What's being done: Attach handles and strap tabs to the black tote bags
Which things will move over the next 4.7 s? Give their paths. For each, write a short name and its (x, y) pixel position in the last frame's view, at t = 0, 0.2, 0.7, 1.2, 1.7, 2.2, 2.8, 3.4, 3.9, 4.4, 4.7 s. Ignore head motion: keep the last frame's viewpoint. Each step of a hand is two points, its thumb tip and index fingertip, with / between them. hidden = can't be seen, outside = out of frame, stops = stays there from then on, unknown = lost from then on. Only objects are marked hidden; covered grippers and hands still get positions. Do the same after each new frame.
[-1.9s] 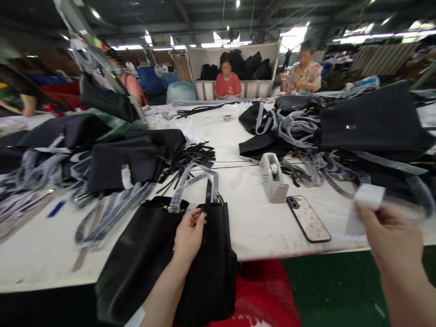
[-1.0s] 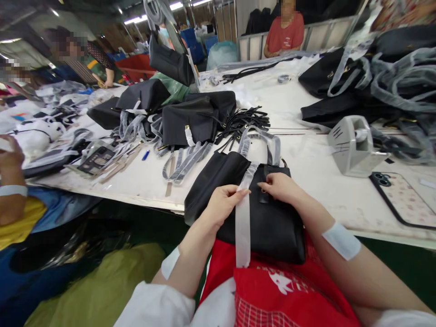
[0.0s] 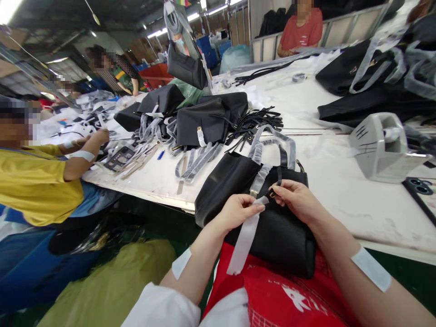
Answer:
black tote bag with wrapped handles: (258, 213) (257, 215) (258, 216) (257, 213) (256, 210) (257, 215) (255, 224) (254, 219) (254, 223) (255, 224) (256, 226)
white protective wrapping strip: (246, 236) (251, 238) (246, 229) (251, 225) (256, 222) (242, 235) (239, 252) (249, 210) (249, 217) (249, 219) (252, 219)
left hand: (266, 208)/(261, 212) (266, 208)/(265, 212) (264, 207)/(264, 212) (273, 202)/(274, 208) (280, 192)/(279, 201) (272, 212)/(266, 224) (263, 209)/(262, 224) (273, 181)/(273, 193) (274, 181)/(273, 188) stops
right hand: (273, 187)/(271, 191) (277, 184)/(276, 189) (278, 185)/(277, 190) (275, 188)/(275, 191) (278, 180)/(284, 186) (278, 189)/(280, 197) (272, 184)/(270, 187) (282, 188)/(279, 191) (290, 188)/(289, 185) (276, 184)/(275, 198) (277, 186)/(275, 195)

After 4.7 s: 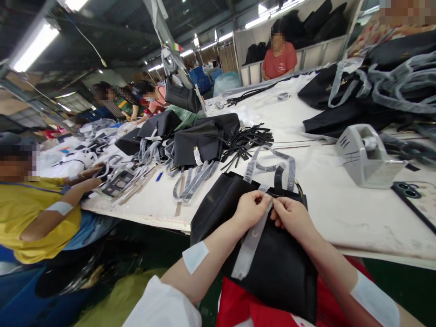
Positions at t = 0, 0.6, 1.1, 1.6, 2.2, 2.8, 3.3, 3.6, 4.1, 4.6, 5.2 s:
black tote bag with wrapped handles: (255, 245) (255, 243) (255, 238) (256, 240) (255, 240) (256, 243) (255, 243) (251, 241) (249, 243) (243, 234) (239, 220)
white protective wrapping strip: (251, 238) (257, 237) (257, 231) (256, 231) (257, 247) (253, 254) (254, 249) (253, 253) (261, 253) (261, 249) (261, 240)
left hand: (270, 198)/(270, 203) (272, 198)/(271, 202) (268, 191)/(267, 199) (269, 190)/(268, 198) (272, 200)/(272, 203) (274, 209)/(275, 209) (276, 204)/(278, 220) (276, 209)/(279, 220) (279, 208)/(282, 217) (275, 207)/(278, 214) (278, 206)/(278, 213)
right hand: (272, 201)/(271, 211) (280, 197)/(280, 205) (278, 186)/(276, 190) (274, 192)/(276, 202) (273, 198)/(276, 209) (276, 200)/(279, 215) (277, 205)/(279, 219) (277, 206)/(281, 217) (279, 206)/(284, 216) (394, 158)/(392, 159) (400, 155)/(395, 162)

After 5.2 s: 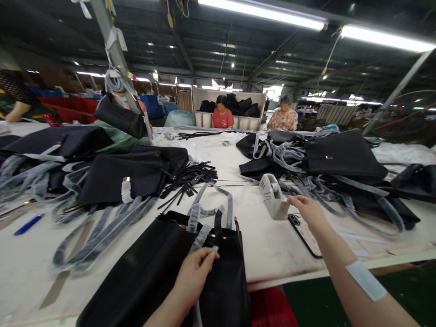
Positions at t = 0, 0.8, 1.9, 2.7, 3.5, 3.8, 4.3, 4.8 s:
black tote bag with wrapped handles: (174, 282) (182, 308) (183, 302) (188, 302) (189, 309) (188, 309) (187, 313) (190, 315)
white protective wrapping strip: (198, 304) (201, 325) (203, 320) outside (202, 326) outside outside (206, 324)
left hand: (219, 250)/(219, 259) (217, 251)/(221, 258) (212, 244)/(215, 260) (220, 255)/(223, 269) (208, 259)/(212, 260) (213, 256)/(214, 268) (215, 258)/(216, 268) (211, 267)/(218, 270)
right hand: (288, 198)/(287, 202) (229, 244)/(229, 251) (217, 253)/(221, 263) (215, 258)/(222, 269) (217, 259)/(218, 267) (217, 262)/(214, 269) (213, 260)/(214, 267) (218, 248)/(225, 262)

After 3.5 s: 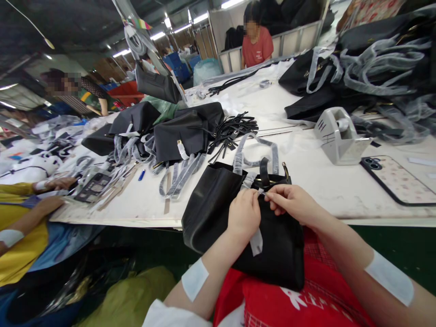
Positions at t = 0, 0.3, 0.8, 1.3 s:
white protective wrapping strip: (257, 236) (254, 245) (251, 243) (260, 235)
left hand: (256, 196)/(260, 197) (261, 194)/(263, 202) (263, 195)/(265, 203) (260, 201)/(267, 204)

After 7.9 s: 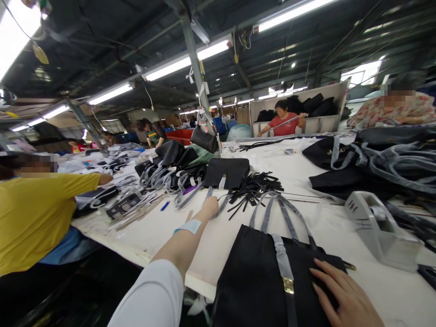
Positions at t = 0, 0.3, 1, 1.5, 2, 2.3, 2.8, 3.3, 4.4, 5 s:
black tote bag with gold buckle: (279, 286) (284, 304) outside outside (298, 326) (293, 324) (290, 323) (297, 323) outside outside
thin black leather strap tab: hidden (237, 199) (288, 264) (294, 221) (312, 241) (317, 246) (321, 252) (322, 246) (330, 280) (336, 284)
left hand: (223, 201)/(220, 201) (235, 202)/(234, 205) (290, 255)/(290, 252) (286, 222)/(289, 231) (310, 247)/(304, 248) (312, 247)/(308, 253) (305, 253)/(306, 252) (302, 239)/(297, 240) (333, 275)/(340, 293) (340, 288)/(338, 297)
right hand: (316, 291)/(313, 273) (319, 278)/(316, 261) (278, 269)/(274, 282) (314, 241)/(323, 253) (327, 249)/(312, 242) (327, 252)/(315, 246) (340, 263)/(343, 270) (343, 258)/(341, 270) (338, 302)/(331, 297) (349, 296)/(341, 297)

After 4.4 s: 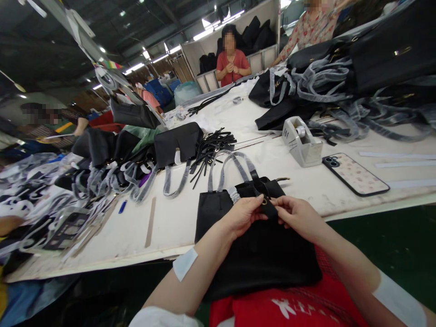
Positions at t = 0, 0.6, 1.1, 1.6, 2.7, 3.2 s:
black tote bag with gold buckle: (255, 241) (254, 240) (256, 239) (252, 235) (246, 237) (247, 238)
left hand: (265, 195)/(273, 204) (268, 203)/(271, 208) (275, 208)/(270, 210) (273, 203)/(262, 204) (270, 202)/(264, 205) (272, 203)/(265, 207)

